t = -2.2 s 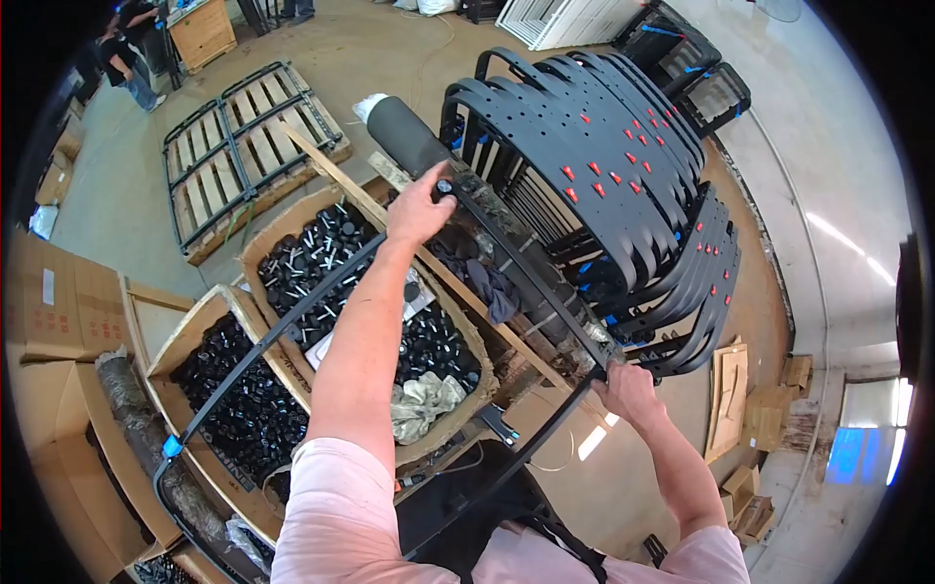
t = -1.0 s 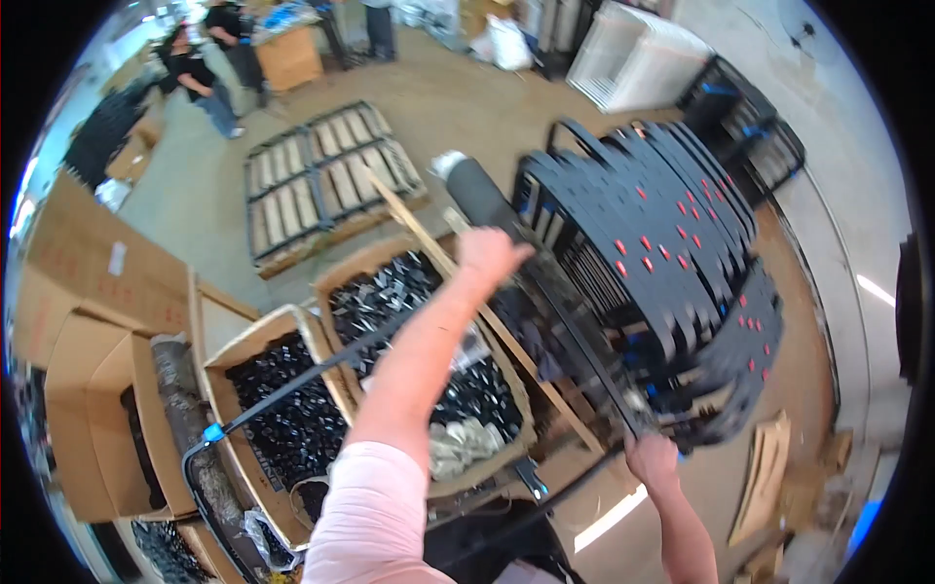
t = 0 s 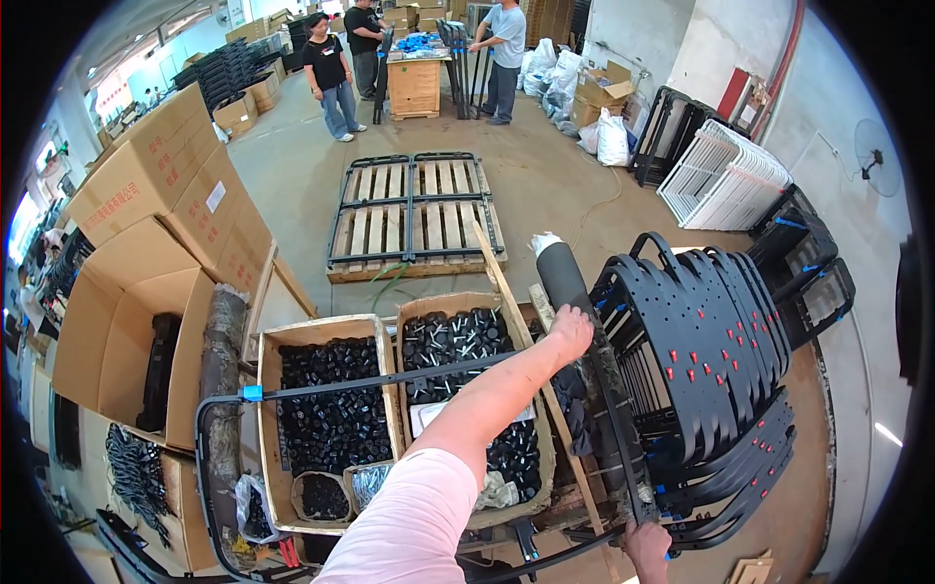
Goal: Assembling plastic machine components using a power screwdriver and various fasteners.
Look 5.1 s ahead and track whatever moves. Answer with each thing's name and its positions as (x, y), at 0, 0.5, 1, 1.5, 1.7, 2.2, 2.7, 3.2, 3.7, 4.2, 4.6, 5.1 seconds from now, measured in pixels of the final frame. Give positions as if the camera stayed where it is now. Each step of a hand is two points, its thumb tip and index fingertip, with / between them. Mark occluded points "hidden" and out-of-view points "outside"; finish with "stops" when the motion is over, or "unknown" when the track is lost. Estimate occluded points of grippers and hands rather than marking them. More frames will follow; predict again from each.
black round-headed threaded foot: hidden hidden hidden hidden hidden hidden hidden (452, 336) (472, 406) (458, 438) (432, 353) (408, 357)
black round-headed threaded foot: hidden hidden hidden hidden hidden hidden hidden hidden (467, 434) (414, 474) (377, 513) (389, 553)
left hand: (586, 347)/(579, 329) (598, 342)/(587, 329) (592, 338)/(585, 336) (586, 346)/(581, 343) (556, 336)/(549, 332) (435, 359)/(442, 341) (432, 361)/(452, 353) (447, 350)/(454, 337) (477, 411)/(481, 399) (403, 460)/(409, 454) (381, 518)/(385, 507) (382, 557)/(385, 544)
right hand: (633, 522)/(643, 536) (638, 526)/(648, 540) (636, 525)/(647, 539) (636, 527)/(650, 539) (636, 529)/(648, 541) (636, 530)/(648, 542) (637, 529)/(650, 540) (637, 529)/(650, 538) (491, 450)/(509, 423) (444, 447)/(451, 430) (422, 368)/(432, 357) (412, 366)/(402, 351)

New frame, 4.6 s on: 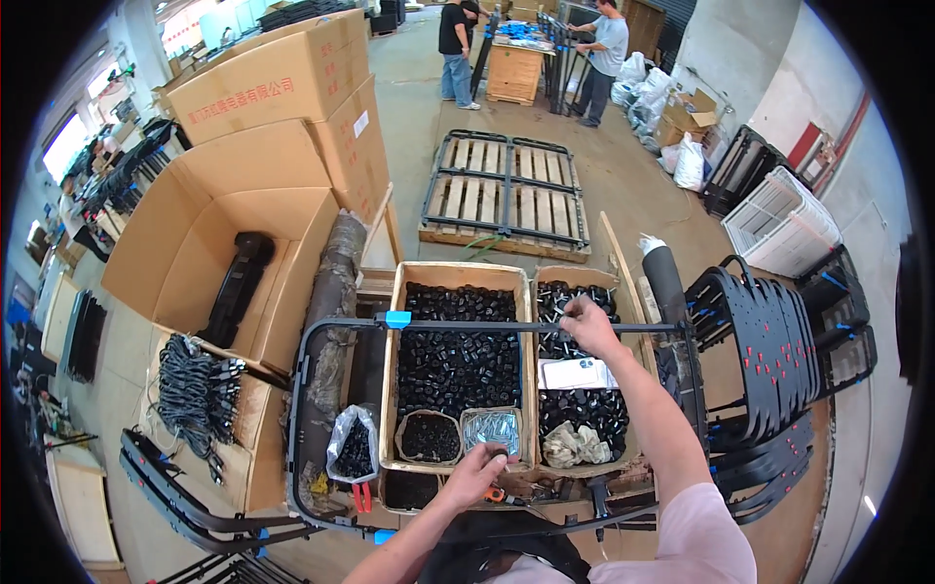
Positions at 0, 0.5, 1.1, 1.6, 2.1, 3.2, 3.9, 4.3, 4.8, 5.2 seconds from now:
black round-headed threaded foot: (570, 310) (546, 310) (534, 307) (532, 301) hidden hidden hidden hidden hidden hidden
black round-headed threaded foot: (497, 454) (502, 496) (513, 514) (543, 529) hidden hidden hidden hidden hidden hidden
left hand: (503, 459)/(503, 449) (497, 499)/(497, 487) (518, 522)/(513, 502) (543, 543)/(547, 525) (549, 543)/(563, 524) (554, 538)/(560, 523) (557, 538)/(563, 528) (549, 538)/(554, 518) (557, 542)/(559, 510) (558, 541)/(553, 520)
right hand: (560, 321)/(567, 313) (549, 319)/(541, 303) (528, 309)/(545, 311) (530, 306)/(536, 296) (537, 316)/(537, 309) (533, 316)/(544, 308) (536, 310)/(544, 306) (538, 310)/(544, 304) (556, 321)/(555, 315) (545, 311)/(545, 307)

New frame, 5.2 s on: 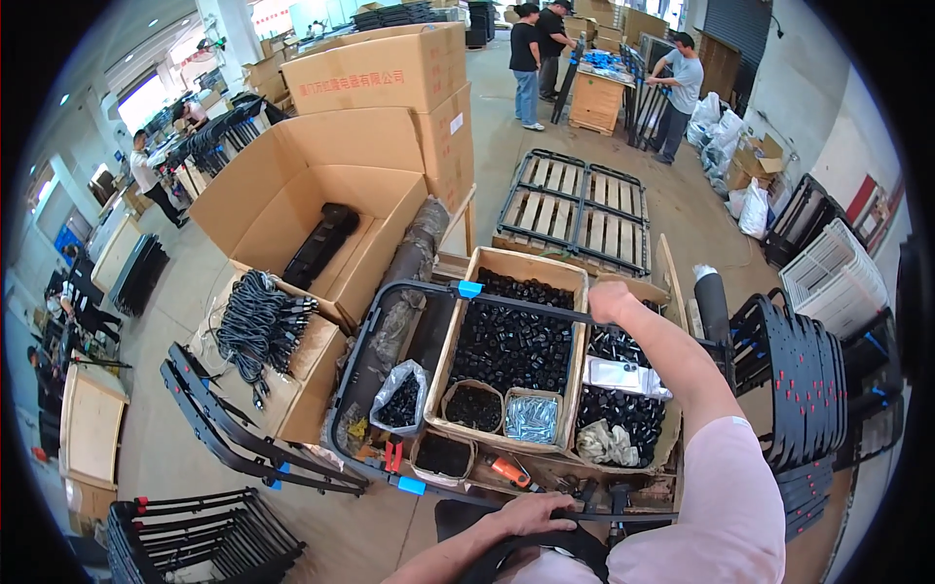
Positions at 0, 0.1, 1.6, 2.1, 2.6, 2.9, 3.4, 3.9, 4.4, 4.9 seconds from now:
left hand: (573, 527)/(572, 507) (576, 526)/(576, 507) (575, 526)/(576, 507) (576, 525)/(577, 507) (578, 523)/(580, 506) (576, 522)/(578, 505) (586, 509)/(586, 498) (589, 515)/(587, 501) (581, 520)/(581, 503) (579, 518)/(581, 502)
right hand: (599, 308)/(600, 306) (604, 312)/(607, 308) (606, 321)/(610, 313) (591, 303)/(609, 306) (619, 322)/(622, 312) (602, 308)/(607, 306) (612, 313)/(614, 295) (622, 318)/(625, 305) (619, 306)/(617, 302) (592, 312)/(595, 298)

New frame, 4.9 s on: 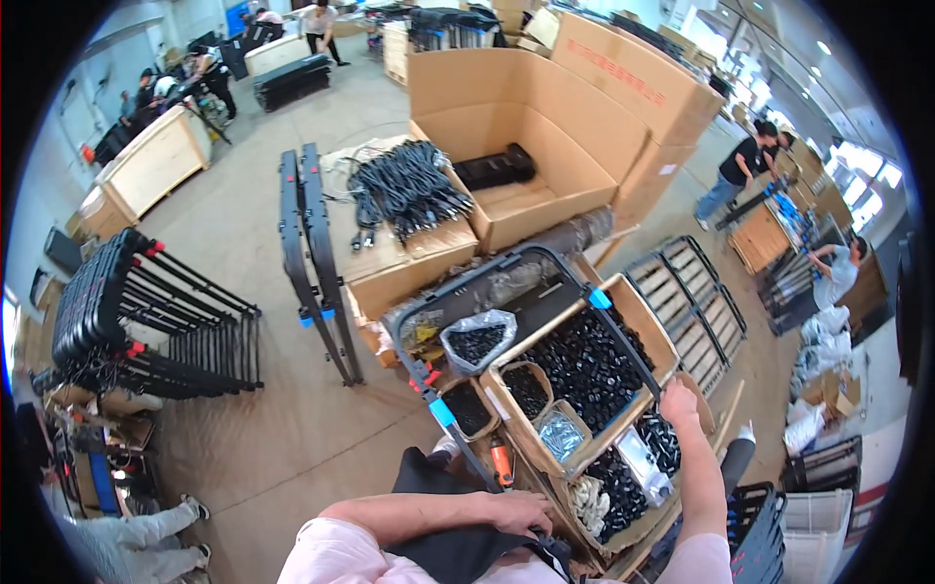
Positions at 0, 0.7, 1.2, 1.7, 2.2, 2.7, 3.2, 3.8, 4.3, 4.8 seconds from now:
black bundled power cord: hidden hidden hidden (372, 191) (411, 111) (515, 425) (510, 432) (510, 441) stops
left hand: (536, 543)/(548, 531) (517, 447)/(534, 422) (399, 212)/(387, 211) (382, 199)/(375, 209) (418, 135)/(407, 142) (499, 444)/(492, 428) (481, 449)/(476, 432) (475, 451)/(472, 432) stops
right hand: (663, 395)/(672, 386) (576, 486)/(583, 472) (530, 536)/(536, 527) (542, 548)/(550, 546) (555, 546)/(553, 555) (550, 539)/(552, 552) (546, 535)/(564, 541) (542, 531)/(556, 543) (527, 541)/(549, 556) (547, 538)/(546, 562)

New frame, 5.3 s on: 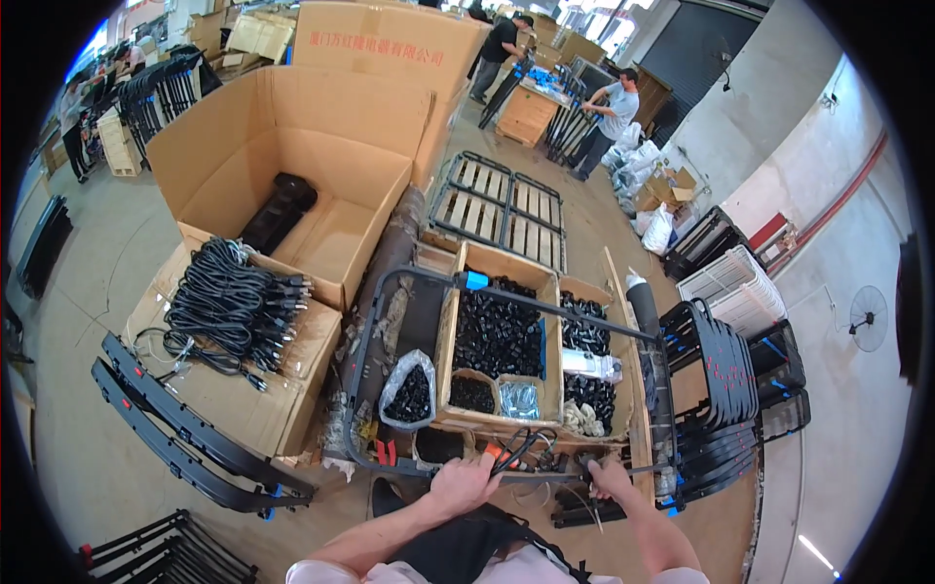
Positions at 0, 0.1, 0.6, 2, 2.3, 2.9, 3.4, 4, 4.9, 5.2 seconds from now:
right hand: (584, 467)/(599, 459) (584, 472)/(599, 465) (592, 490)/(604, 477) (600, 484)/(596, 472) (596, 485)/(599, 478) (593, 461)/(604, 471) (585, 464)/(601, 475) (583, 464)/(601, 448) (583, 487)/(601, 481) (592, 479)/(601, 472)

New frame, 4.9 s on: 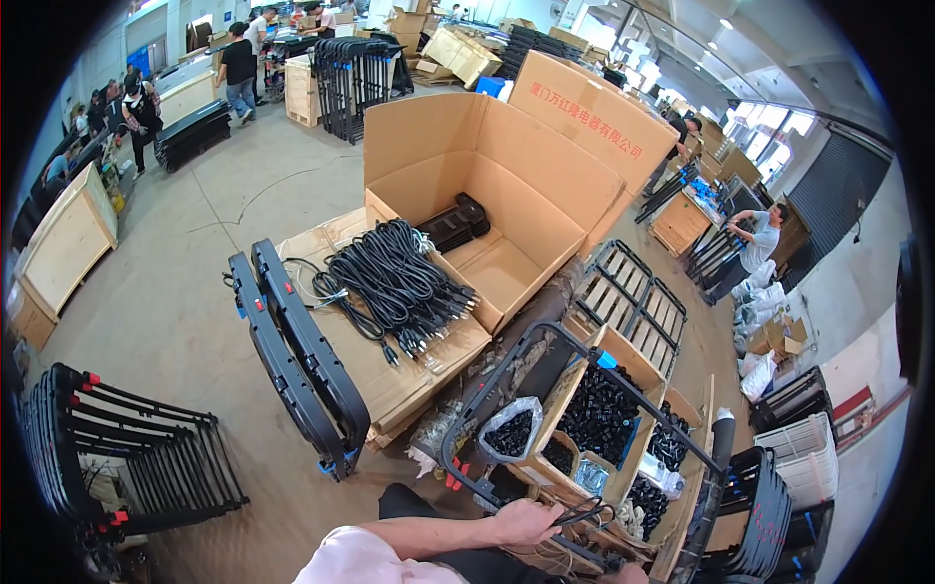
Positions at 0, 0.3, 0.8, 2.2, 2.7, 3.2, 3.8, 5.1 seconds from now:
black bundled power cord: (579, 514) (576, 513) (578, 513) (579, 514) (582, 522) (584, 526) (564, 544) (530, 575)
left hand: (558, 529)/(552, 514) (561, 531)/(554, 515) (557, 529)/(548, 517) (556, 530)/(549, 516) (564, 537)/(562, 520) (575, 540)/(561, 545) (546, 568)/(528, 569) (525, 553)/(532, 561)
right hand: (604, 577)/(620, 579) (612, 575)/(623, 572) (614, 570)/(623, 571) (608, 561)/(630, 548) (606, 540)/(604, 538) (622, 502)/(608, 498) (636, 468)/(630, 472) outside/(539, 583)

